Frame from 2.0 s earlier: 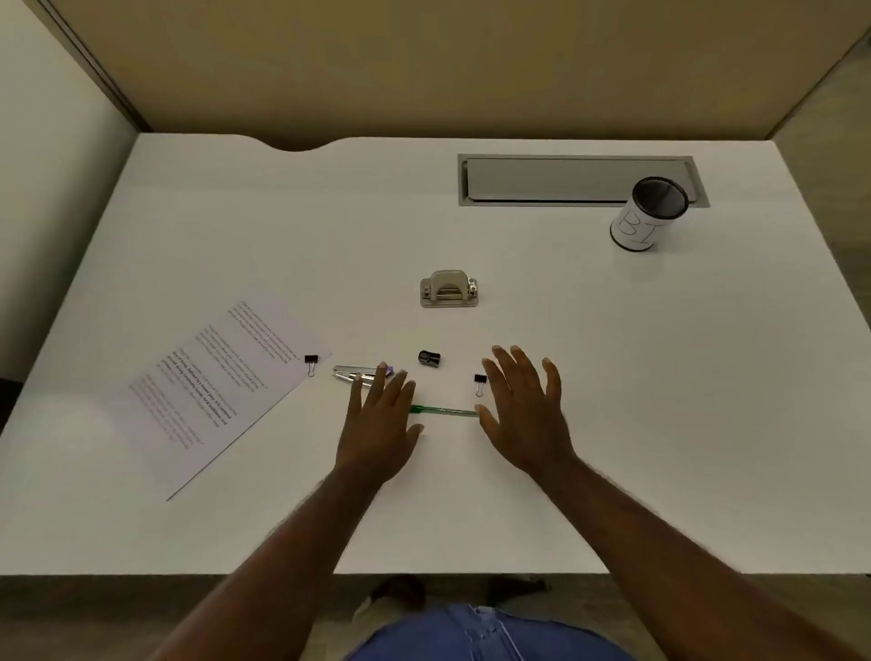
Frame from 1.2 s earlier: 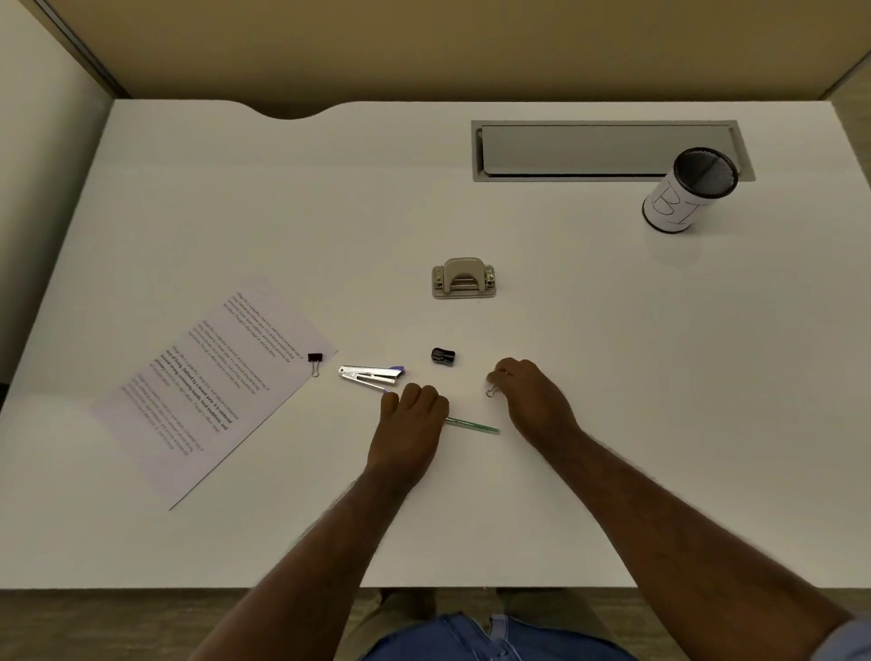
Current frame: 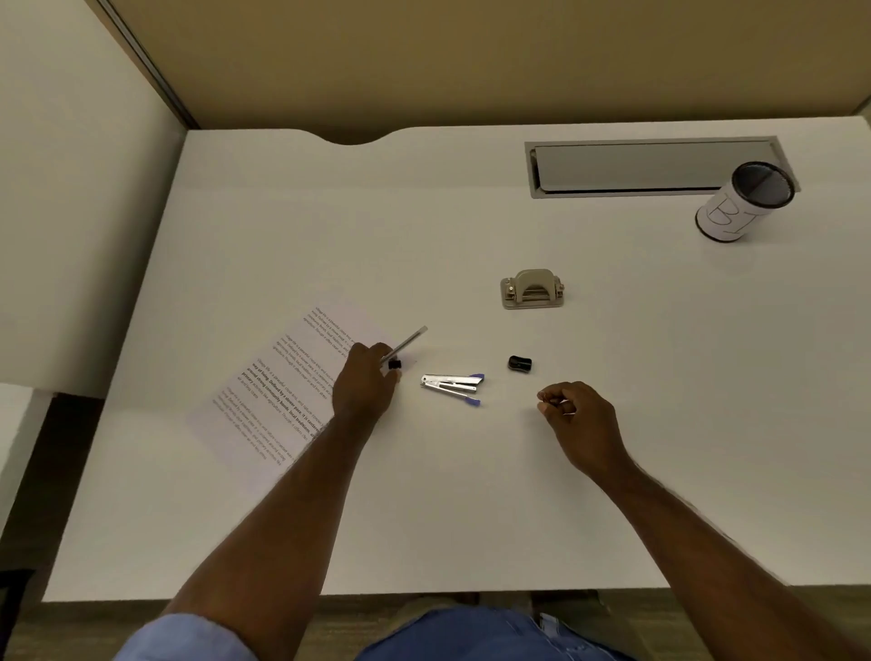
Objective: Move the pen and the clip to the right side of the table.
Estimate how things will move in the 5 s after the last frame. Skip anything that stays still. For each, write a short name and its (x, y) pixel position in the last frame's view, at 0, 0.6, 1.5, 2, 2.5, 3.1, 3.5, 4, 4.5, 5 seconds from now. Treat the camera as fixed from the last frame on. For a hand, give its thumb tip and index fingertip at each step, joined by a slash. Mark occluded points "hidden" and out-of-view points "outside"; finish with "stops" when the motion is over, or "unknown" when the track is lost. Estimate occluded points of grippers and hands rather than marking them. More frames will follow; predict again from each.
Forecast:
green pen: (397, 349) (400, 354) (570, 405) (700, 381) (865, 438) outside outside outside stops
black binder clip: (561, 403) (562, 417) (567, 415) (752, 420) hidden hidden hidden outside stops
black binder clip: (395, 365) (390, 366) (547, 413) hidden hidden hidden hidden hidden hidden hidden
left hand: (397, 371)/(391, 359) (400, 368)/(383, 362) (576, 423)/(573, 387) (686, 401)/(696, 411) (842, 431)/(823, 421) (796, 373)/(777, 310) (756, 394)/(716, 323) (758, 395)/(719, 326) (754, 395)/(722, 330) (740, 375)/(715, 316)
right hand: (544, 404)/(542, 399) (545, 416)/(543, 409) (565, 388)/(544, 393) (735, 383)/(731, 401) (852, 419)/(845, 432) outside outside outside outside (869, 365)/outside

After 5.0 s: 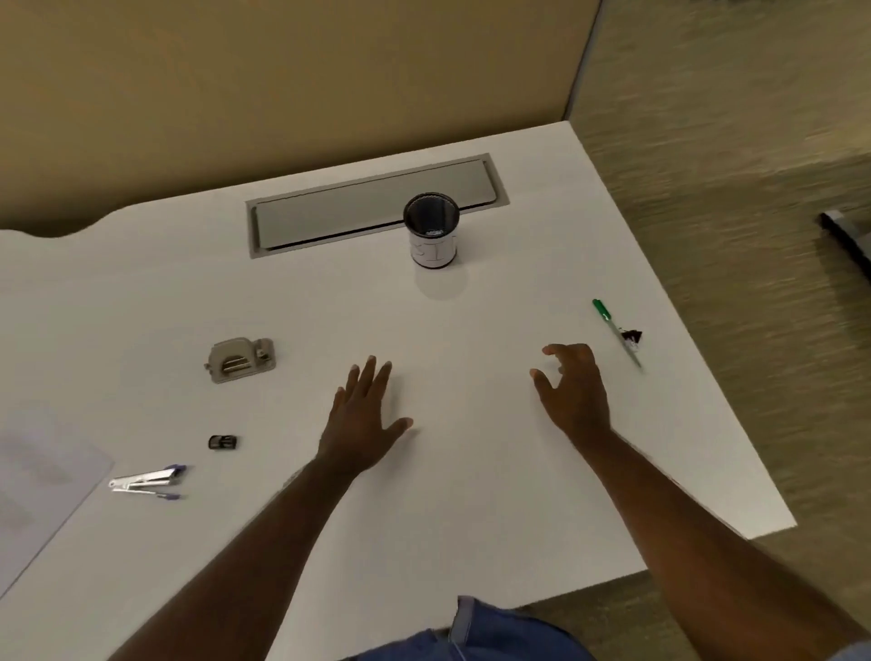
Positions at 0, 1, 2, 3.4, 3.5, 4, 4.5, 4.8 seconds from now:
silver and purple stapler: (150, 482) (150, 482) (306, 435) (626, 295) (623, 294) (608, 327) (594, 329) (594, 329)
black pencil sharpener: (222, 442) (222, 442) (325, 433) (662, 292) (659, 290) (645, 326) (635, 328) (668, 325)
left hand: (409, 415)/(383, 359) (134, 513)/(132, 462) (288, 446)/(293, 429) (508, 420)/(485, 354) stops
right hand: (533, 375)/(543, 353) (208, 480)/(195, 453) (301, 456)/(307, 436) (624, 305)/(638, 312) (624, 302)/(637, 308) (611, 341)/(627, 344) (597, 347)/(617, 340) (658, 344)/(649, 328)

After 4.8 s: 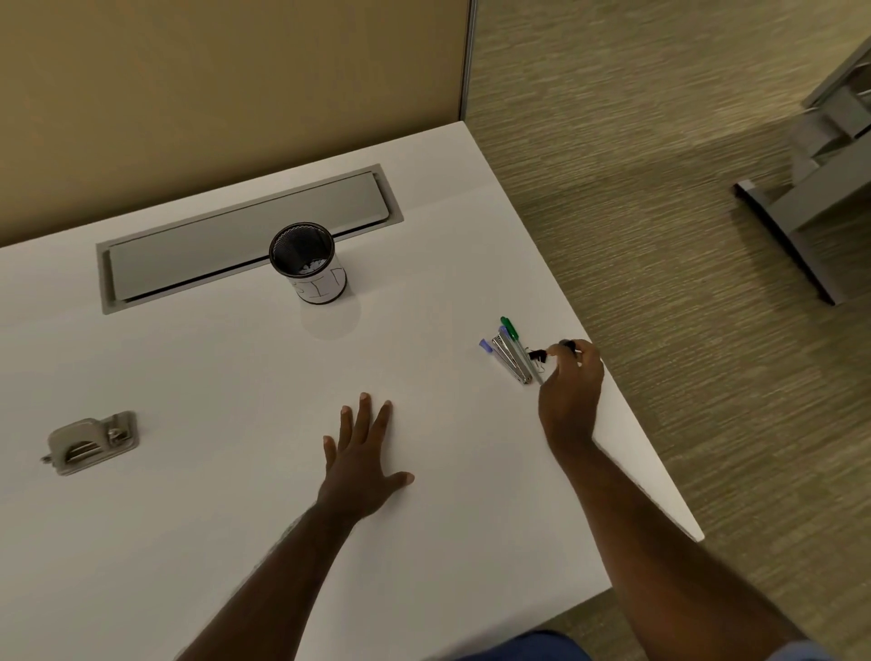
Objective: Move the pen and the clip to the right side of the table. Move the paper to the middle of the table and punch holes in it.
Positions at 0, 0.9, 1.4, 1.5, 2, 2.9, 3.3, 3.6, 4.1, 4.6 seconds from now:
black pencil sharpener: (569, 348) (551, 380) hidden hidden hidden hidden hidden hidden hidden hidden
left hand: (412, 471)/(381, 398) (350, 486)/(323, 417) (66, 638)/(9, 582) outside outside outside outside outside outside outside
right hand: (562, 367)/(552, 350) (485, 396)/(500, 369) (180, 552)/(185, 498) (112, 587)/(119, 530) outside outside outside outside outside outside

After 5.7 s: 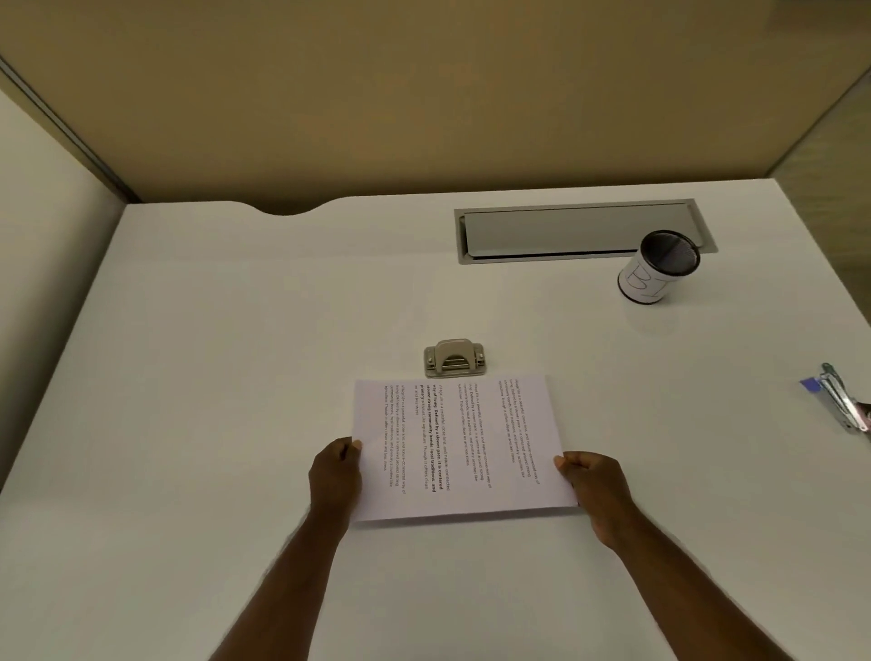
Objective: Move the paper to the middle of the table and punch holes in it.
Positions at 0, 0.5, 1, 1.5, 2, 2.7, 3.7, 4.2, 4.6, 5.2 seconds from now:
printed paper sheets: (459, 446) (463, 434) (459, 425) stops
left hand: (353, 446)/(355, 467) (362, 435)/(366, 454) (359, 423)/(369, 438) (362, 418)/(368, 426) (364, 416)/(369, 426) (369, 410)/(359, 413) (411, 455)/(395, 379) stops
right hand: (557, 457)/(549, 466) (563, 444)/(556, 450) (556, 435)/(550, 441) (557, 431)/(551, 435) (560, 431)/(555, 433) (566, 426)/(564, 432) (407, 314)/(436, 287) (406, 318)/(434, 286) (403, 318)/(432, 281) (409, 307)/(433, 289)

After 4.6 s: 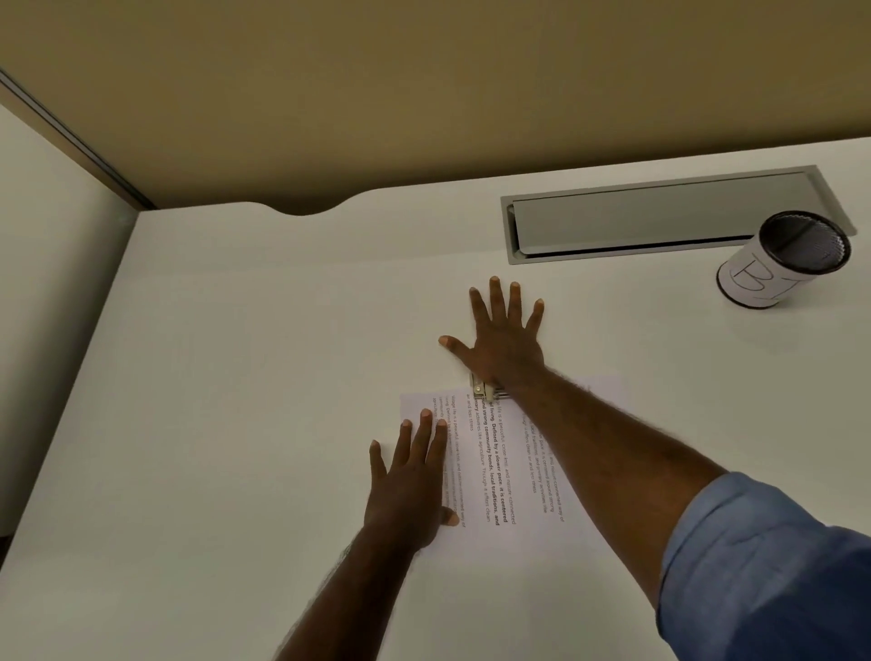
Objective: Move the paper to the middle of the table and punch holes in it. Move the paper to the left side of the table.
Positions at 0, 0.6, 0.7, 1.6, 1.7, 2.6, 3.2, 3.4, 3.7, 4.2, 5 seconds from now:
printed paper sheets: (514, 466) (514, 466) (514, 466) (514, 466) (524, 464) (526, 462) (523, 463) (523, 464) (527, 471) (532, 526) (529, 555)
left hand: (456, 507)/(436, 414) (457, 508)/(436, 415) (456, 509)/(435, 415) (459, 515)/(437, 417) (459, 514)/(437, 418) (505, 369)/(508, 355) (505, 371)/(507, 352) (501, 368)/(498, 339) (480, 376)/(467, 340) (407, 481)/(383, 453) (417, 588)/(423, 560)
right hand: (444, 336)/(477, 288) (452, 326)/(480, 299) (492, 311)/(503, 306) (602, 420)/(622, 401) (604, 434)/(628, 413) (610, 444)/(638, 424) (615, 449)/(629, 428) (617, 453)/(630, 432) (621, 465)/(632, 439) (644, 523)/(649, 493) (701, 623)/(639, 600)

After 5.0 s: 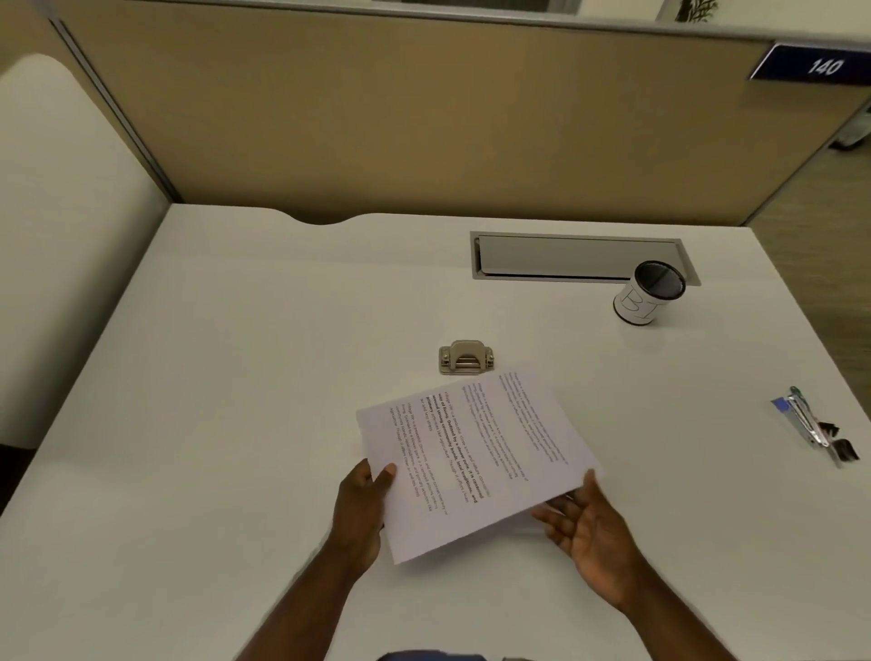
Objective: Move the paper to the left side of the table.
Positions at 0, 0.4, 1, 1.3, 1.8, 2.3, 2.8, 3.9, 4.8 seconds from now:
printed paper sheets: (474, 455) (534, 414) (519, 413) (511, 424) (510, 427) (513, 422) (518, 428) (489, 368) (434, 351)
left hand: (397, 470)/(401, 456) (450, 485)/(439, 471) (459, 421)/(456, 410) (454, 442)/(453, 425) (453, 448)/(452, 433) (450, 441)/(453, 424) (448, 456)/(448, 442) (420, 404)/(423, 394) (368, 384)/(371, 374)
right hand: (572, 473)/(541, 478) (565, 445)/(562, 422) (571, 427)/(560, 415) (569, 435)/(558, 416) (571, 439)/(560, 425) (580, 434)/(569, 420) (592, 446)/(575, 429) (570, 375)/(562, 378) (513, 374)/(510, 369)

